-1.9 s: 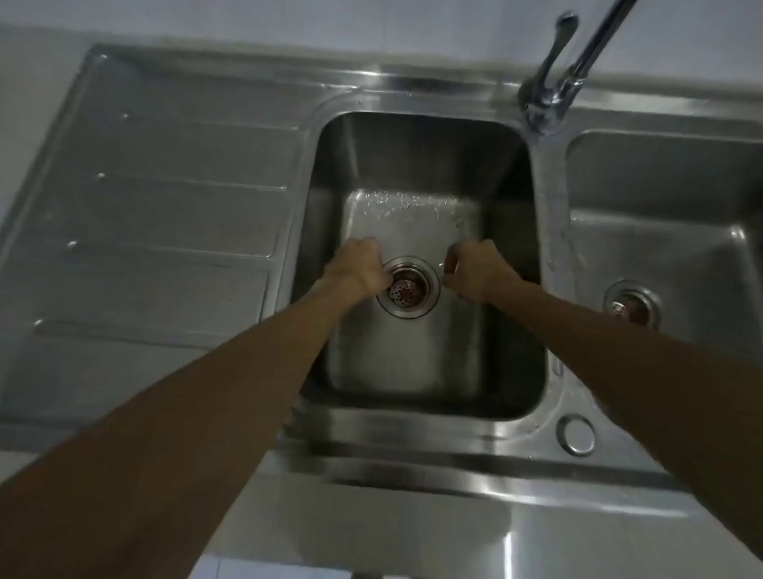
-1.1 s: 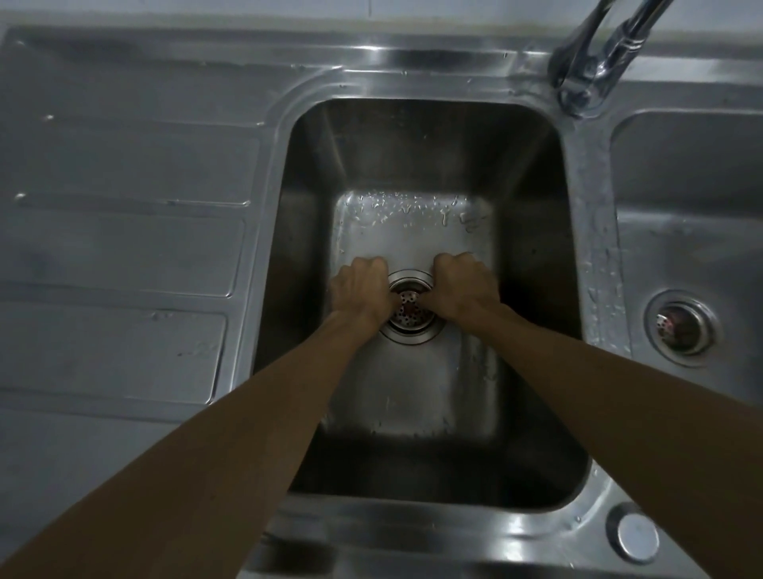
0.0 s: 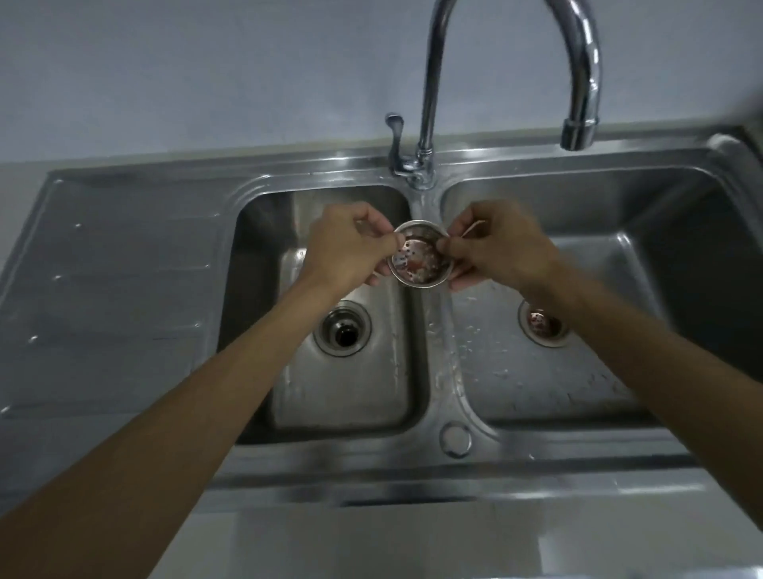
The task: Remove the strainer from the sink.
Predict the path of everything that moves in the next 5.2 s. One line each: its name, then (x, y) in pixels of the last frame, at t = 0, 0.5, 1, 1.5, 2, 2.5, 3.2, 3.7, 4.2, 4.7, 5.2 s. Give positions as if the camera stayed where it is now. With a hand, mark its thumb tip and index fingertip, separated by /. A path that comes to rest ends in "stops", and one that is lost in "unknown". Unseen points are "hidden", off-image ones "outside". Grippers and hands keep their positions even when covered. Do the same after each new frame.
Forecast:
round metal sink strainer: (420, 254) (551, 310) (510, 356) (501, 362) stops
round metal sink strainer: (546, 321) (546, 321) (546, 321) (546, 321) (546, 321) (546, 321) (545, 321) (566, 294) (572, 330) (556, 366) (554, 373)
left hand: (400, 240)/(390, 238) (521, 295)/(522, 291) (489, 335)/(493, 326) (482, 339)/(483, 332) (486, 335)/(481, 333) (532, 310)/(537, 305) (537, 313)/(521, 297) (554, 283)/(552, 281) (568, 321)/(561, 316) (539, 348)/(541, 347) (534, 348)/(535, 350)
right hand: (443, 247)/(453, 243) (580, 305)/(582, 301) (532, 364)/(534, 352) (524, 371)/(524, 360) (529, 362)/(532, 360) (580, 328)/(586, 333) (561, 313)/(572, 301) (569, 290)/(587, 287) (588, 332)/(595, 325) (581, 360)/(578, 358) (577, 367)/(575, 363)

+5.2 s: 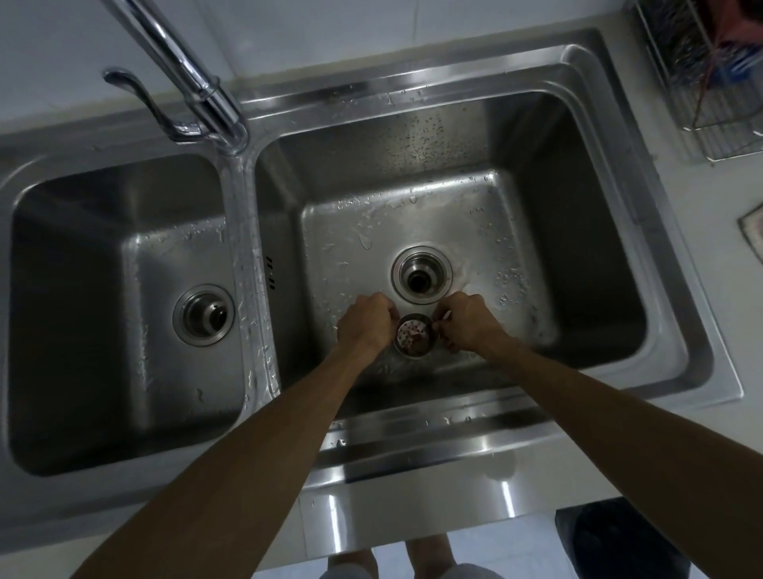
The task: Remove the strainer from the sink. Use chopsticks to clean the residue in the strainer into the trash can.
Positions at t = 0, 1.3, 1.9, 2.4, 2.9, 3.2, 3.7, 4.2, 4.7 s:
round metal sink strainer: (361, 335) (361, 335) (361, 335) (361, 335) (361, 335) (361, 335) (364, 332) (409, 316) outside
red chopstick: hidden hidden hidden (683, 60) (501, 366) (470, 366) (474, 365) (541, 377) outside
left hand: (390, 314)/(394, 315) (402, 371)/(385, 388) (408, 372)/(388, 380) (410, 372)/(389, 386) (401, 373)/(386, 392) (359, 366)/(351, 309) (367, 361)/(363, 312) (408, 357)/(417, 262) outside
right hand: (438, 325)/(439, 321) (757, 76)/(736, 85) (710, 47)/(707, 53) (668, 73)/(652, 56) (502, 338)/(474, 360) (462, 384)/(465, 369) (463, 381)/(465, 359) (528, 402)/(528, 368) outside

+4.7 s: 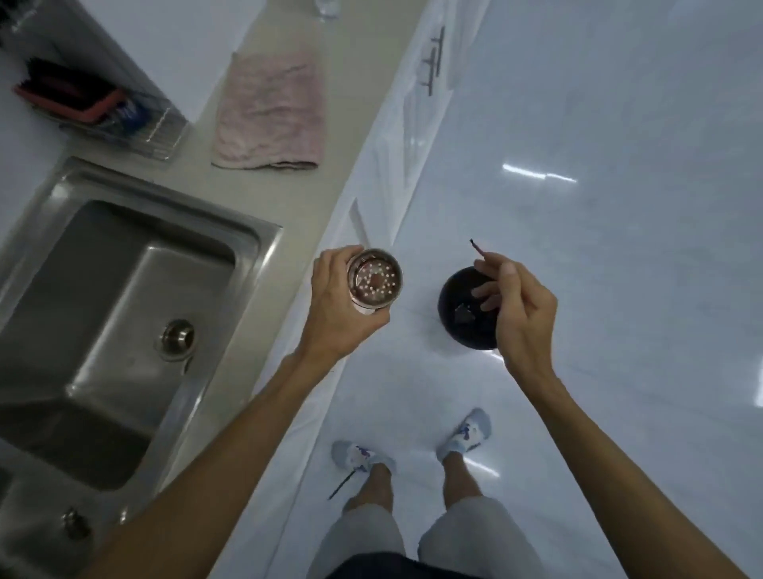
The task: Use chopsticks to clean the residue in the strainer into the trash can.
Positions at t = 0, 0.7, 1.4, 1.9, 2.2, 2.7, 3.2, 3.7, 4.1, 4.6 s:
round metal sink strainer: (374, 279) (479, 300) (469, 307) (470, 306) (469, 307) (474, 304) stops
red chopstick: (489, 259) (521, 309) (486, 308) (486, 307) (491, 305) (495, 310) (496, 313) (505, 313) (497, 312) (496, 309)
left hand: (391, 309)/(361, 251) (478, 315)/(477, 289) (465, 319)/(468, 296) (464, 319)/(470, 296) (465, 320)/(470, 297) (475, 316)/(475, 299) (482, 316)/(473, 297) (483, 315)/(473, 296) (473, 318)/(474, 293) (475, 320)/(480, 290)
right hand: (512, 266)/(487, 259) (534, 308)/(517, 306) (494, 302)/(489, 306) (494, 299)/(489, 304) (498, 299)/(492, 303) (505, 305)/(497, 308) (506, 311)/(498, 312) (513, 311)/(504, 312) (507, 309)/(499, 310) (504, 307)/(497, 307)

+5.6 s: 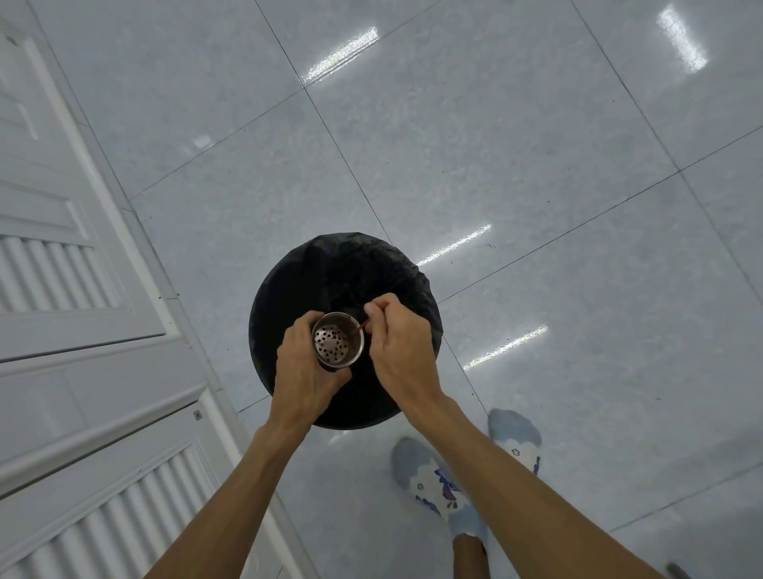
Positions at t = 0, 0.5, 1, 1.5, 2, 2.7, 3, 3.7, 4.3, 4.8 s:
round metal sink strainer: (337, 340) (338, 345) (338, 343) (340, 344) (282, 343) hidden hidden hidden outside outside
red chopstick: (370, 321) (380, 317) (389, 315) (379, 333) (403, 297) hidden hidden hidden hidden hidden
left hand: (353, 367)/(322, 318) (358, 363)/(323, 318) (360, 364)/(319, 317) (362, 360)/(327, 323) (329, 379)/(256, 306) unknown
right hand: (371, 304)/(368, 317) (389, 301)/(381, 313) (403, 300)/(389, 314) (400, 310)/(387, 322) (415, 292)/(396, 288) unknown

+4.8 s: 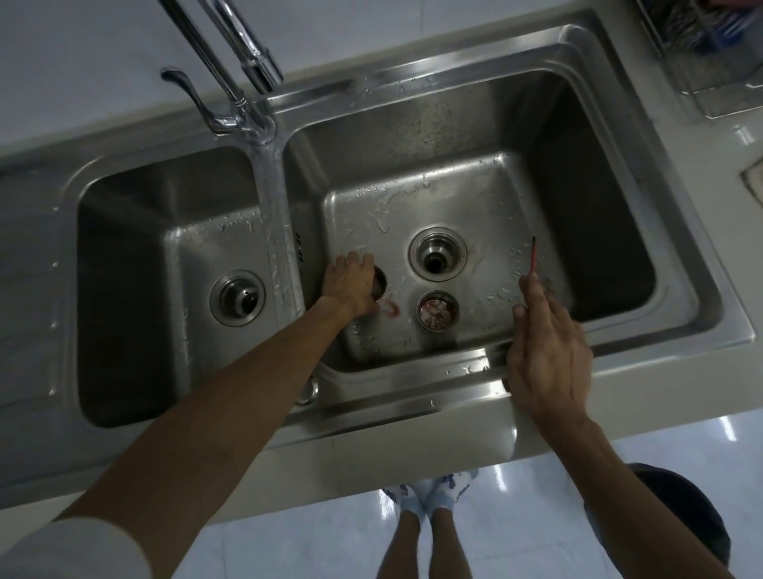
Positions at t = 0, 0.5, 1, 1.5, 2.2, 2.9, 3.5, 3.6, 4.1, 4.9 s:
round metal sink strainer: (436, 312) (436, 312) (440, 312) (481, 283) outside (691, 563) (688, 547) (683, 542) (666, 533) (669, 533)
red chopstick: (533, 270) (534, 271) (534, 269) (632, 298) outside outside (694, 576) outside (696, 573) (682, 574)
left hand: (386, 310)/(366, 262) (429, 333)/(436, 276) (434, 334)/(440, 288) (473, 326)/(477, 245) outside (672, 571)/(697, 551) (665, 552)/(695, 536) (661, 547)/(691, 533) (642, 530)/(674, 524) (654, 541)/(671, 521)
right hand: (523, 307)/(529, 282) (524, 307)/(531, 283) (525, 308)/(533, 280) (627, 325)/(625, 293) outside outside outside outside outside/(696, 574) outside/(684, 574)

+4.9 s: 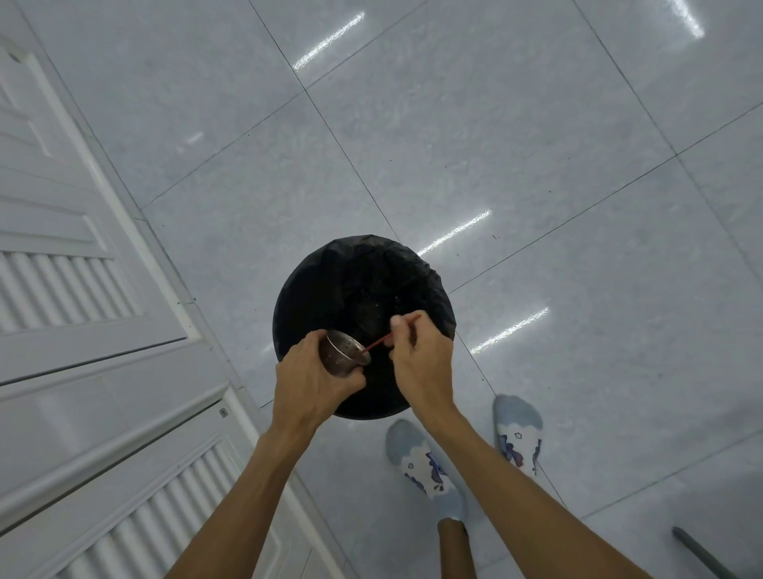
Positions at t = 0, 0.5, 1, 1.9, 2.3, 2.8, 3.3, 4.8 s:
red chopstick: (390, 335) (385, 337) (395, 328) (376, 339) (394, 329) (400, 323) (422, 318) (394, 323)
right hand: (396, 316)/(390, 330) (396, 319)/(390, 328) (411, 311)/(401, 320) (390, 321)/(384, 328) (405, 309)/(399, 322) (414, 306)/(406, 317) (442, 299)/(432, 308) (403, 301)/(399, 311)

